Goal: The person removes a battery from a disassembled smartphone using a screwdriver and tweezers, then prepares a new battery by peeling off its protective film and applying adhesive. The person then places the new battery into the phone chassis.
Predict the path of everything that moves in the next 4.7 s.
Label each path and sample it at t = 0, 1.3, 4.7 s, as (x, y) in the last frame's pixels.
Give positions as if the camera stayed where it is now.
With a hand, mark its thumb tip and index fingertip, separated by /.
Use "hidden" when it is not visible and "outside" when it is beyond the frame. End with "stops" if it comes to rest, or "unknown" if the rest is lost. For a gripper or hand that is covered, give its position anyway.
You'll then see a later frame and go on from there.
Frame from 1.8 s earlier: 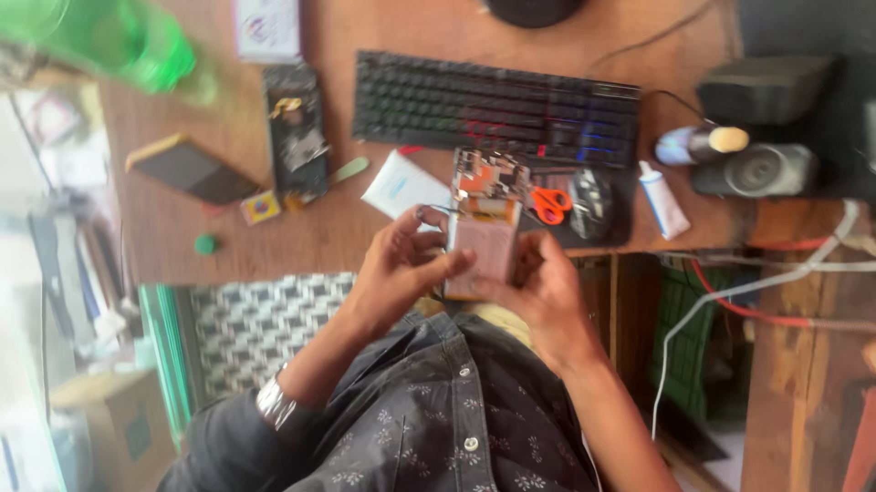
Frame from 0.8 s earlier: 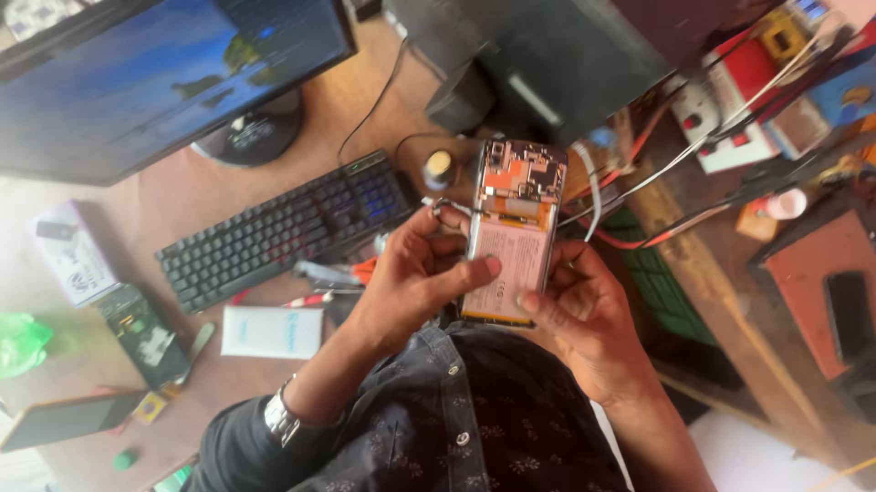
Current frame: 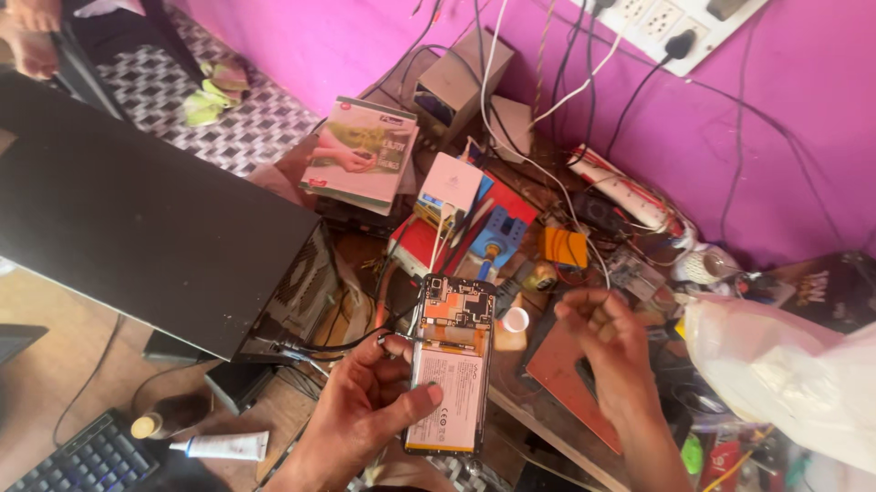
opened smartphone with exposed battery: (450, 366) (440, 343) hidden
left hand: (429, 397)/(421, 367) (426, 368)/(409, 341) unknown
right hand: (561, 310)/(567, 300) (491, 175)/(486, 163) outside

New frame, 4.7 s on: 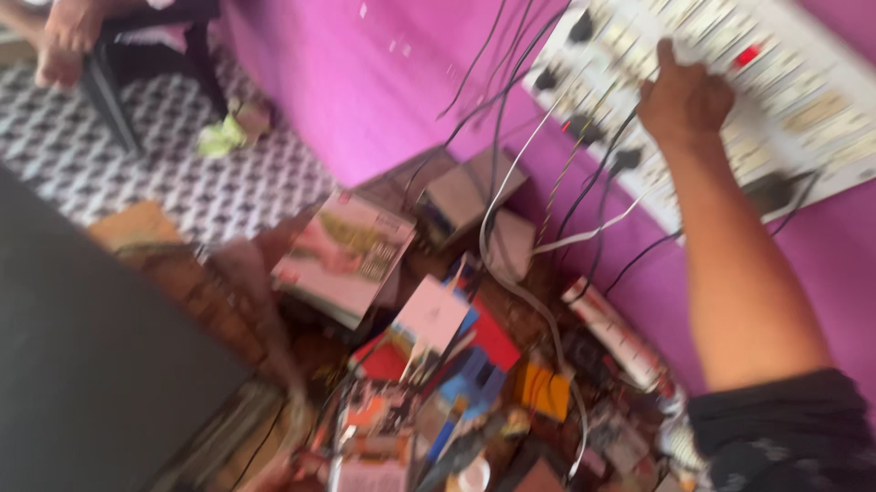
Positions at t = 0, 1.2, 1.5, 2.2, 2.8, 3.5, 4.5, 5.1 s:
right hand: (641, 89)/(663, 44) (472, 317)/(472, 310) (472, 315)/(472, 309) (473, 315)/(474, 307) (490, 338)/(506, 323) outside outside outside

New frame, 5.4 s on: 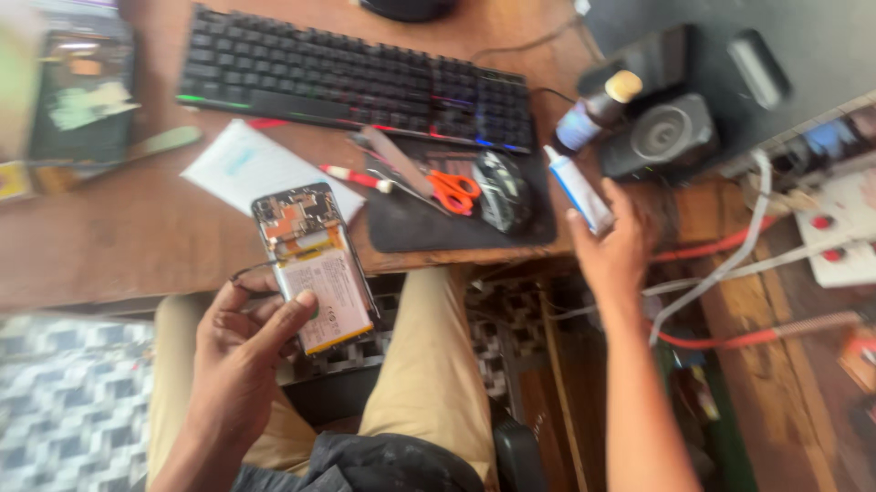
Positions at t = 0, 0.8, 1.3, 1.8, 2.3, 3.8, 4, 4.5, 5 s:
opened smartphone with exposed battery: (315, 269) (199, 285) (225, 264) (218, 267) (303, 253) (543, 204) stops
white glue tube: (580, 193) (287, 253) (225, 231) stops
black computer mouse: (502, 191) (502, 191) (499, 192) (445, 184) (408, 184) stops
orange-handled scissors: (450, 189) (450, 189) (450, 189) (392, 188) (353, 185) stops
red and white screwdriver: (356, 178) (356, 178) (356, 178) (356, 178) (302, 157) (316, 185) stops
flat metal pry blade: (397, 161) (397, 161) (397, 161) (361, 160) (335, 148) stops
pink plastic pry tool: hidden hidden hidden (406, 212) hidden (386, 225) stops
left hand: (302, 301)/(289, 284) (164, 331)/(146, 317) (201, 299)/(181, 288) (196, 302)/(178, 289) (285, 284)/(272, 267) (549, 211)/(525, 206) (546, 207)/(528, 203) (436, 205)/(442, 205) (417, 217)/(424, 218)
right hand: (571, 217)/(603, 185) (253, 262)/(252, 225) (455, 203)/(486, 164) (409, 206)/(424, 163) (382, 210)/(411, 163) (545, 251)/(573, 208) (560, 255)/(598, 213) (521, 337)/(528, 310) (464, 289)/(464, 281)

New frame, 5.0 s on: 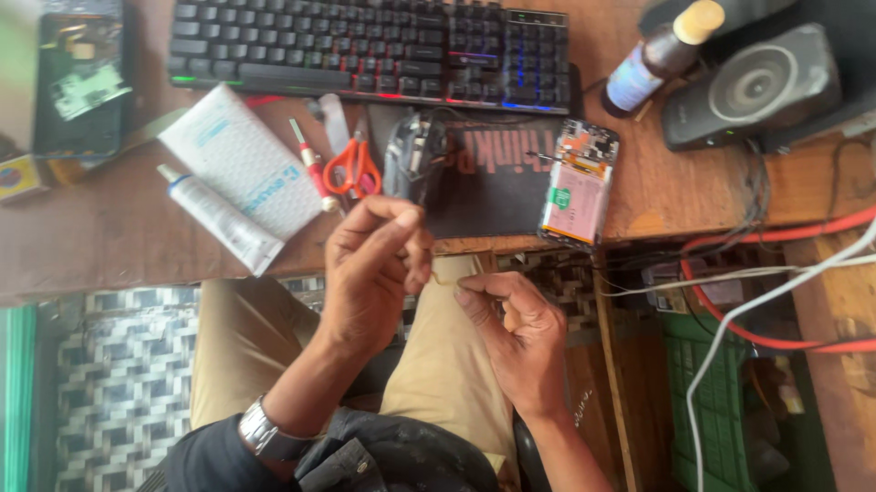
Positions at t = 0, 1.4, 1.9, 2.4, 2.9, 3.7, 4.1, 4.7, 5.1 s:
left hand: (397, 216)/(406, 216) (188, 207)/(174, 174) unknown
right hand: (460, 296)/(461, 286) (476, 283)/(480, 263) (552, 191)/(590, 144) (562, 188)/(583, 156) (609, 213)/(636, 173) (567, 376)/(583, 380) (625, 413)/(625, 447) (590, 412)/(602, 401) (641, 202)/(659, 173)

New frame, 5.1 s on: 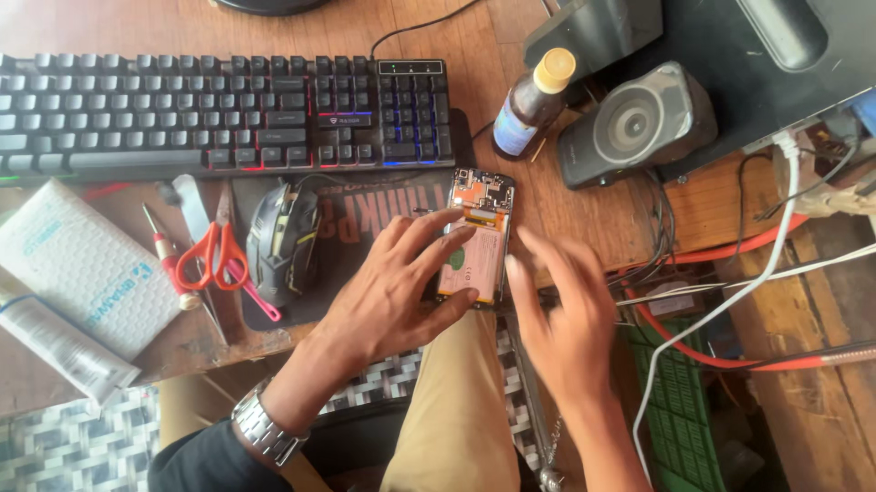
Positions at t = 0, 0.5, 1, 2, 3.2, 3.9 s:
left hand: (474, 301)/(472, 227) (491, 310)/(483, 238) (496, 309)/(492, 237) (495, 304)/(491, 242) (501, 315)/(495, 239) (496, 328)/(494, 245)
right hand: (516, 273)/(528, 241) (523, 249)/(528, 217) (684, 351)/(703, 323) outside outside (570, 253)/(680, 211)

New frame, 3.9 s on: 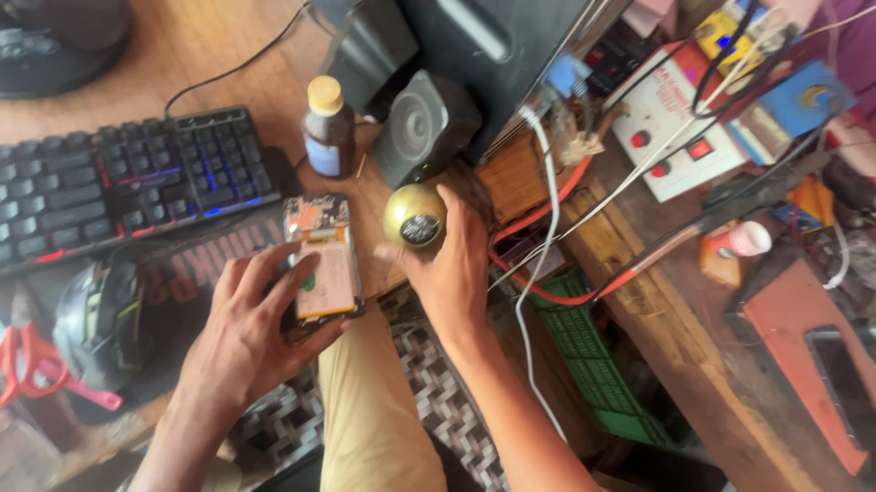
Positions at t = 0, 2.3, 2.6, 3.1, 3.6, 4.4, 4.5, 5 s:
opened smartphone with exposed battery: (323, 258) hidden hidden hidden hidden (286, 237) (279, 234) (273, 243)
small round metal tin: hidden hidden hidden hidden outside (243, 255) (219, 257) (206, 281)
right hand: (381, 245)/(448, 186) (798, 399)/(799, 397) outside outside outside (197, 294)/(205, 232) (178, 299)/(173, 237) (162, 318)/(145, 239)

